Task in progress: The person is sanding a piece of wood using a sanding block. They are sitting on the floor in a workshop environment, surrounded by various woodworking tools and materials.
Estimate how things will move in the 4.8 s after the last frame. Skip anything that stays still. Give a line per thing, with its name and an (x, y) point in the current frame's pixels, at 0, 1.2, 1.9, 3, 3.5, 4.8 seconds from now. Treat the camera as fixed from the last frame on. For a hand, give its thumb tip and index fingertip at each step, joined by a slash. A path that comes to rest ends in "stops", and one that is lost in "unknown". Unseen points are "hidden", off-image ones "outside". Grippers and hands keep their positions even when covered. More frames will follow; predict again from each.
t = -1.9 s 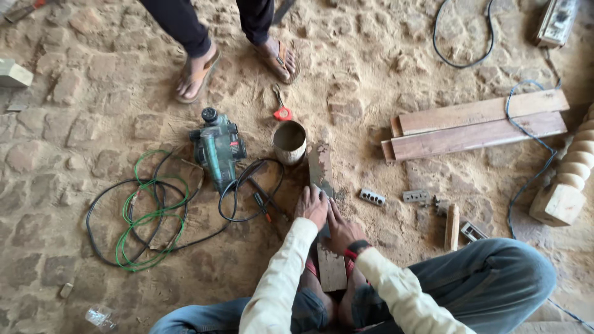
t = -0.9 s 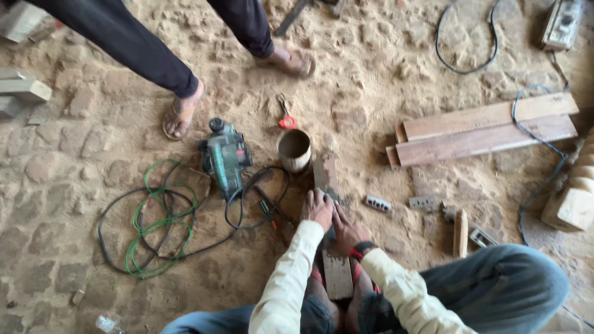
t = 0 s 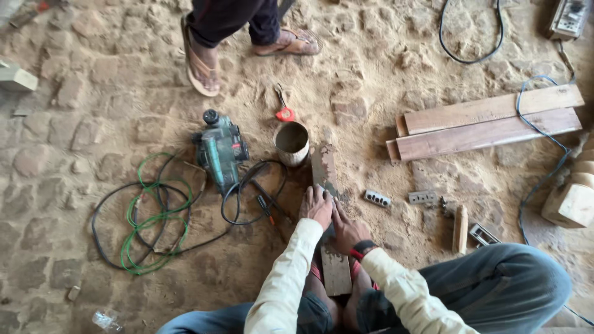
small metal planer blade in holder: (323, 193) (328, 217) (324, 196) (323, 211) (325, 211) (320, 206)
left hand: (329, 206)/(325, 191) (333, 229)/(330, 211) (329, 212)/(325, 196) (291, 225)/(278, 205) (328, 226)/(328, 216) (325, 219)/(325, 211)
right hand: (327, 241)/(334, 202) (332, 263)/(339, 223) (330, 244)/(336, 207) (327, 258)/(335, 217) (330, 264)/(338, 222) (326, 252)/(333, 211)

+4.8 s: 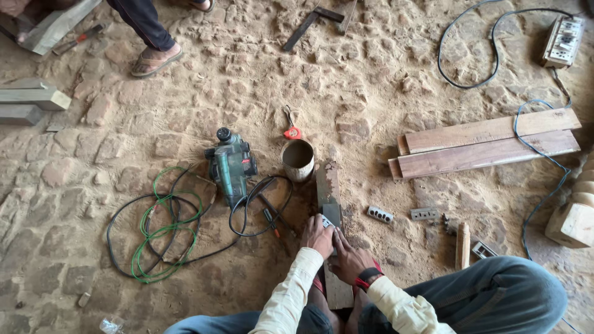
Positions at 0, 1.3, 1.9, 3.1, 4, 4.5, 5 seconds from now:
small metal planer blade in holder: (326, 223) (326, 221) (325, 221) (326, 221) (331, 213) stops
left hand: (330, 235)/(330, 227) (330, 237)/(331, 227) (330, 236)/(331, 226) (330, 236)/(331, 226) (336, 232)/(339, 221) (337, 226)/(338, 219) (336, 222)/(337, 215)

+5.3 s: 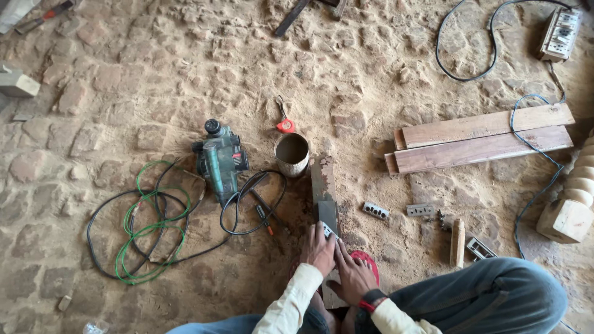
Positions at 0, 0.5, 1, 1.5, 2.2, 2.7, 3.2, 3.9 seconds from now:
small metal planer blade in holder: (326, 230) (328, 233) (328, 230) (327, 222) (327, 206) (327, 210) (331, 218) (328, 235)
left hand: (328, 246)/(330, 233) (331, 246)/(334, 233) (331, 247)/(334, 232) (332, 238)/(335, 224) (333, 222)/(333, 212) (332, 225)/(334, 215) (334, 238)/(336, 224) (328, 248)/(334, 232)
right hand: (328, 277)/(336, 234) (329, 280)/(338, 238) (328, 282)/(339, 237) (331, 273)/(342, 231) (333, 256)/(339, 214) (331, 260)/(339, 215) (334, 272)/(343, 226) (329, 282)/(339, 233)

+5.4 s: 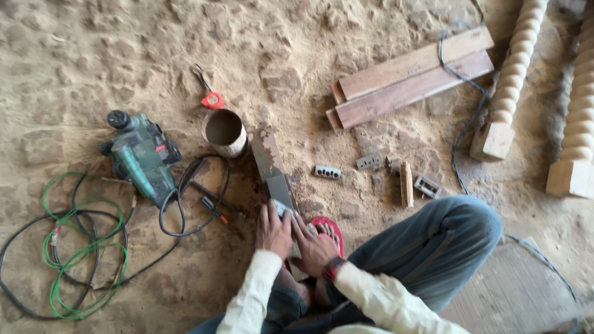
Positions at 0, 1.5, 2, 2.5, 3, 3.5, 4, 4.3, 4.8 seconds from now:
small metal planer blade in holder: (281, 209) (290, 209) (289, 203) (298, 205) (291, 207) (288, 205) (293, 205) (278, 164) (263, 176)
left hand: (285, 219)/(285, 204) (288, 220)/(292, 204) (293, 220)/(294, 201) (300, 214)/(300, 198) (294, 220)/(294, 204) (292, 221)/(294, 206) (294, 219)/(296, 202) (284, 180)/(284, 165) (273, 189)/(272, 177)
right hand: (289, 254)/(288, 206) (291, 262)/(301, 212) (294, 257)/(303, 211) (293, 256)/(307, 209) (297, 259)/(301, 213) (296, 262)/(300, 216) (293, 257)/(303, 211) (289, 218)/(295, 174) (286, 221)/(283, 182)

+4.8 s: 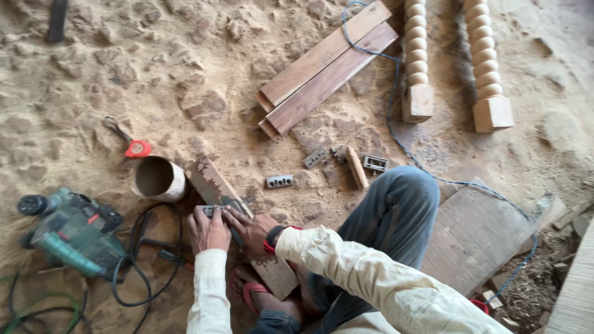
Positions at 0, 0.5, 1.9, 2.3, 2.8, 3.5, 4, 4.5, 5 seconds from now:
small metal planer blade in holder: (209, 212) (212, 207) (216, 219) (237, 227) (238, 226) (216, 205) (220, 214) (228, 219) (232, 210)
left hand: (224, 221)/(220, 209) (223, 219)/(221, 204) (232, 232)/(228, 219) (243, 239)/(240, 221) (246, 237)/(245, 218) (229, 216)/(226, 202) (230, 219)/(228, 208) (239, 231)/(236, 216) (244, 224)/(239, 206)
right hand: (246, 249)/(231, 211) (250, 246)/(230, 207) (252, 261)/(237, 222) (259, 264)/(248, 225) (259, 272)/(250, 224) (254, 254)/(239, 208) (252, 252)/(237, 211) (261, 258)/(246, 218) (266, 247)/(250, 210)

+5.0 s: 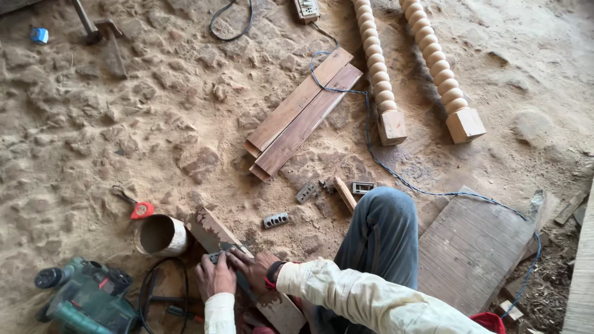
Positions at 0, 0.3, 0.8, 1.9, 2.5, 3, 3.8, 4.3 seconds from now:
small metal planer blade in holder: (215, 257) (231, 275) (232, 278) (209, 264) (207, 257) (206, 256) (239, 283) (237, 285)
left hand: (230, 269)/(223, 252) (242, 284)/(237, 269) (239, 287)/(238, 270) (223, 275)/(219, 261) (222, 268)/(216, 255) (221, 266)/(216, 251) (246, 290)/(241, 271) (245, 294)/(239, 275)
right hand: (254, 289)/(232, 254) (264, 310)/(240, 270) (261, 315)/(240, 270) (245, 300)/(228, 265) (247, 294)/(226, 257) (249, 289)/(227, 253) (269, 318)/(244, 277) (268, 325)/(244, 281)

